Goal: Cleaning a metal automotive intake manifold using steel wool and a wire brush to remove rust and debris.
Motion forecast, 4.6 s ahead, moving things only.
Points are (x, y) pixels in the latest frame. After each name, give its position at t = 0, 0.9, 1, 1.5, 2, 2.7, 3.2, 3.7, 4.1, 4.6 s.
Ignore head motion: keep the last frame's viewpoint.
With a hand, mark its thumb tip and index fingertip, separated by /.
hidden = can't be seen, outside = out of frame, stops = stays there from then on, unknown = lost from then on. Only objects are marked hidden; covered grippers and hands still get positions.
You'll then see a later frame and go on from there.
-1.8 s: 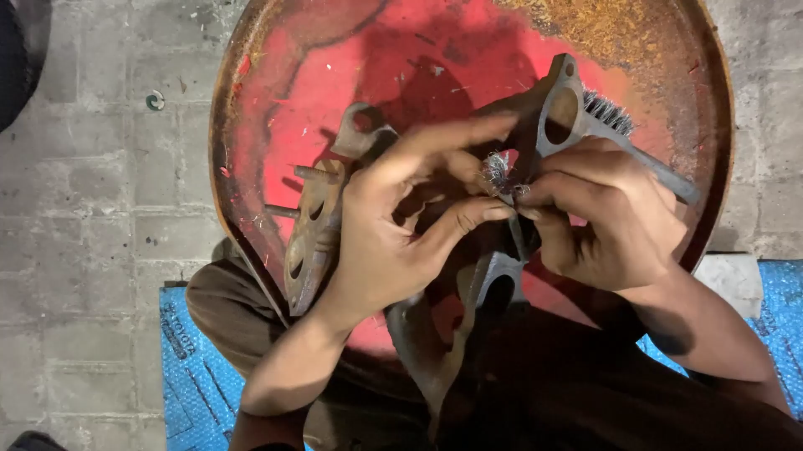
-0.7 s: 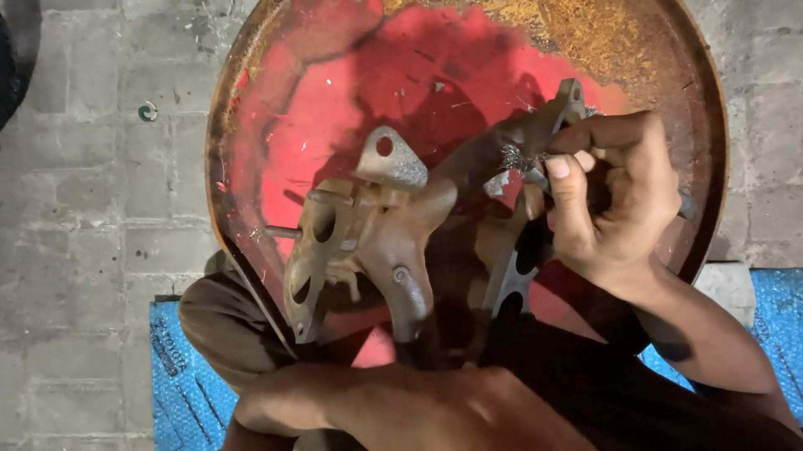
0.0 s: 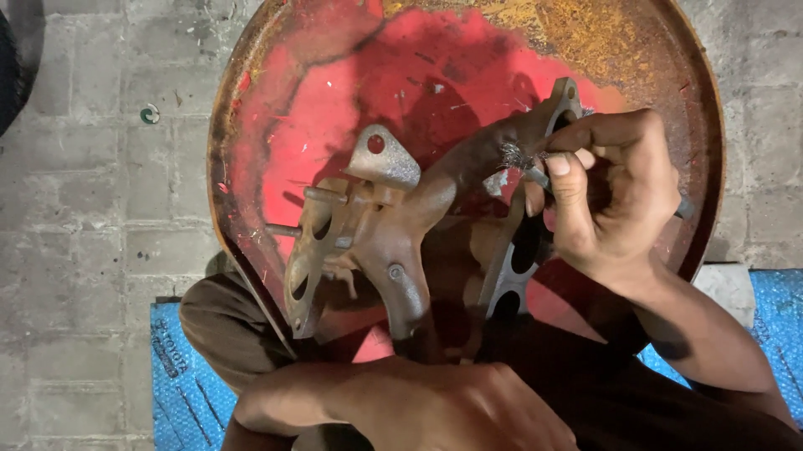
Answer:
small wire end brush with metal shank: (534, 174) (505, 160) (495, 164) (490, 183) (489, 178) (494, 183) (498, 199) (513, 208) (508, 200) (509, 209)
left hand: outside (493, 186)/(465, 139) (491, 182)/(456, 137) (484, 199)/(474, 134) (484, 201)/(479, 139) (494, 208)/(479, 151) (499, 217)/(484, 158) (509, 242)/(493, 196) (502, 227)/(491, 198) (494, 229)/(493, 208)
right hand: (554, 144)/(579, 139) (527, 150)/(547, 145) (521, 165)/(526, 158) (519, 173)/(537, 166) (511, 172)/(537, 157) (519, 176)/(539, 168) (518, 188)/(542, 175) (543, 217)/(546, 204) (528, 198)/(554, 184) (522, 210)/(554, 190)

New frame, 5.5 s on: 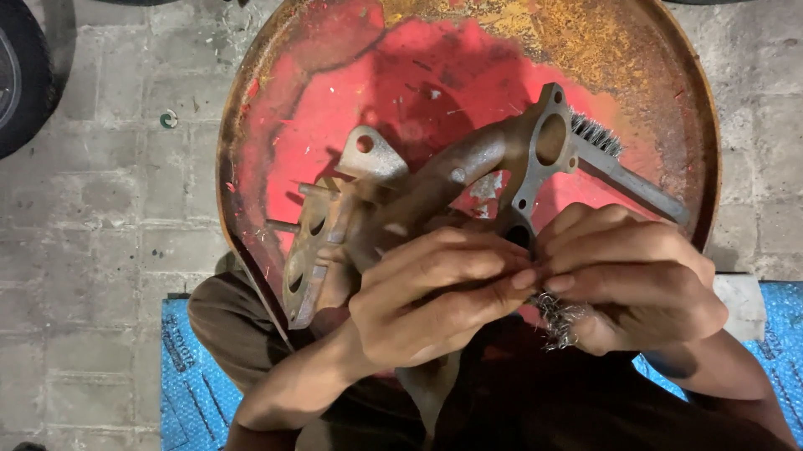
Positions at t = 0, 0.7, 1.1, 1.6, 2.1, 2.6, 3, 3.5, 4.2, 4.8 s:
small wire end brush with metal shank: (547, 306) (546, 277) (544, 274) (546, 256) (533, 237) (530, 231) (525, 224) (526, 197) (512, 207) (520, 196)
left hand: (534, 281)/(515, 291) (519, 274)/(518, 273) (523, 263)/(523, 259) (520, 249)/(525, 245) (512, 239)/(511, 230) (505, 234)/(505, 229) (518, 245)/(505, 216) (501, 230)/(490, 207) (509, 235)/(481, 167) (500, 227)/(497, 203)
right hand: (567, 318)/(567, 282) (556, 278)/(582, 268) (552, 270)/(577, 252) (550, 244)/(576, 237) (534, 243)/(567, 215) (534, 227)/(553, 202) (531, 216)/(569, 206) (554, 185)/(589, 182) (536, 197)/(558, 184) (542, 195)/(572, 178)

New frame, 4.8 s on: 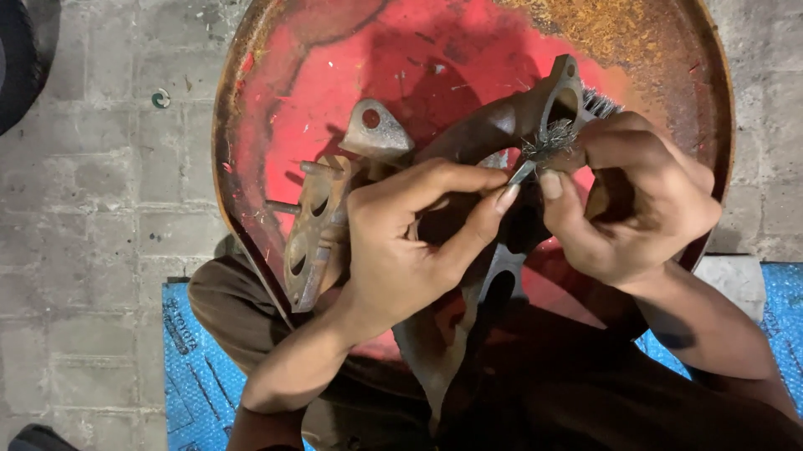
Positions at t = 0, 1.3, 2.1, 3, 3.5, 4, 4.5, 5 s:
small wire end brush with metal shank: (524, 173) (531, 163) (533, 236) (545, 208) (535, 192) (531, 179) (528, 175) (526, 170)
left hand: (504, 203)/(501, 178) (548, 243)/(543, 221) (531, 258)/(545, 197) (521, 247)/(528, 214) (523, 252)/(525, 195) (513, 228)/(520, 184) (505, 227)/(520, 178) (511, 224)/(528, 170)
right hand: (548, 173)/(579, 155) (530, 165)/(545, 146) (551, 235)/(582, 216) (570, 190)/(611, 174) (559, 161)/(586, 160) (560, 148)/(569, 155) (557, 145)/(586, 163) (552, 151)/(590, 163)

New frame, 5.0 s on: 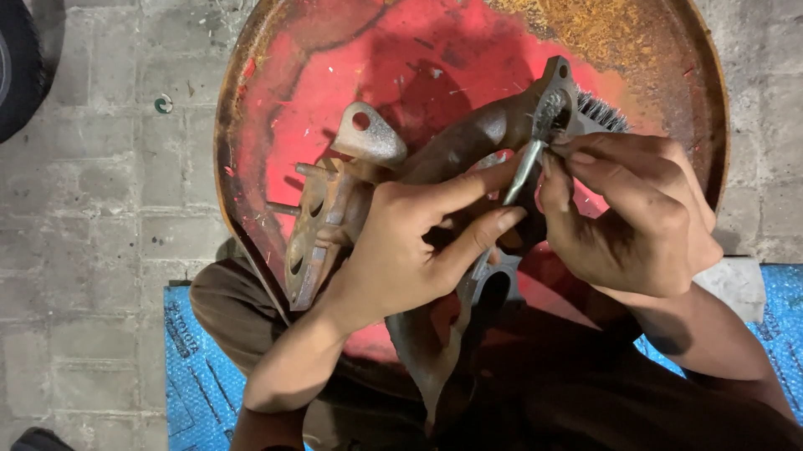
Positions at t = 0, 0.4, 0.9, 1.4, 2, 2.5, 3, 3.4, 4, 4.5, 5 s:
left hand: (508, 224)/(524, 172) (508, 220)/(521, 194) (505, 222)/(520, 183) (503, 221)/(524, 183) (500, 222)/(520, 186) (505, 225)/(519, 193) (502, 222)/(523, 196) (494, 216)/(515, 180) (501, 214)/(522, 187) stops
right hand: (548, 154)/(586, 164) (546, 152)/(582, 160) (549, 169)/(618, 209) (566, 174)/(616, 233) (550, 170)/(607, 247) (574, 154)/(613, 235) (577, 157)/(621, 242) (546, 167)/(604, 244) (551, 147)/(585, 139) (519, 175)/(571, 153) (553, 152)/(589, 154)

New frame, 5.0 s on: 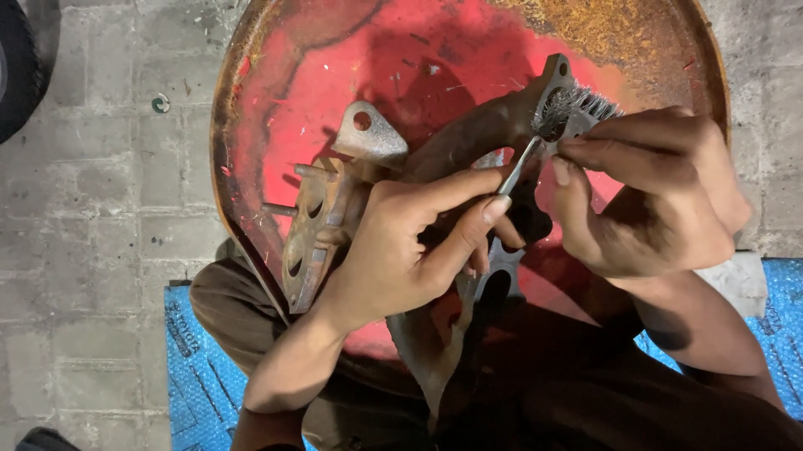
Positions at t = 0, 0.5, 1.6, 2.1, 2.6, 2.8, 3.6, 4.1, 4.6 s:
small wire end brush with metal shank: (518, 170) (520, 174) (519, 180) (519, 179) (522, 184) (524, 184) (525, 189) (522, 184) (520, 181)
left hand: (498, 212)/(518, 185) (501, 219)/(526, 187) (503, 222)/(518, 192) (511, 224)/(520, 184) (513, 232)/(511, 198) (513, 230)/(511, 199) (514, 239)/(517, 210) (510, 230)/(519, 211) (512, 232)/(519, 202)
right hand: (553, 147)/(589, 150) (541, 161)/(571, 155) (566, 145)/(617, 140) (531, 176)/(588, 158) (543, 165)/(581, 156) (550, 164)/(577, 154) (547, 175)/(583, 164) (558, 175)/(580, 159) (541, 171)/(595, 156)

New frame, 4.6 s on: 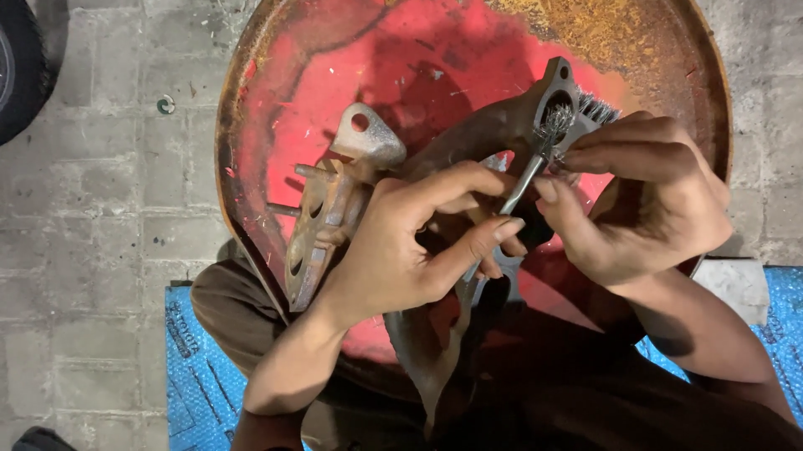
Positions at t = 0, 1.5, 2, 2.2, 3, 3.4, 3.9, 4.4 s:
left hand: (513, 236)/(520, 206) (517, 241)/(512, 213) (515, 237)/(509, 213) (516, 235)/(513, 211) (513, 234)/(505, 214) (512, 234)/(511, 209) (510, 233)/(509, 211) (513, 237)/(508, 219)
right hand: (542, 176)/(596, 161) (559, 174)/(573, 162) (549, 173)/(565, 155) (549, 170)/(573, 152) (551, 166)/(573, 151) (542, 170)/(570, 150) (552, 170)/(574, 150) (552, 179)/(575, 162)

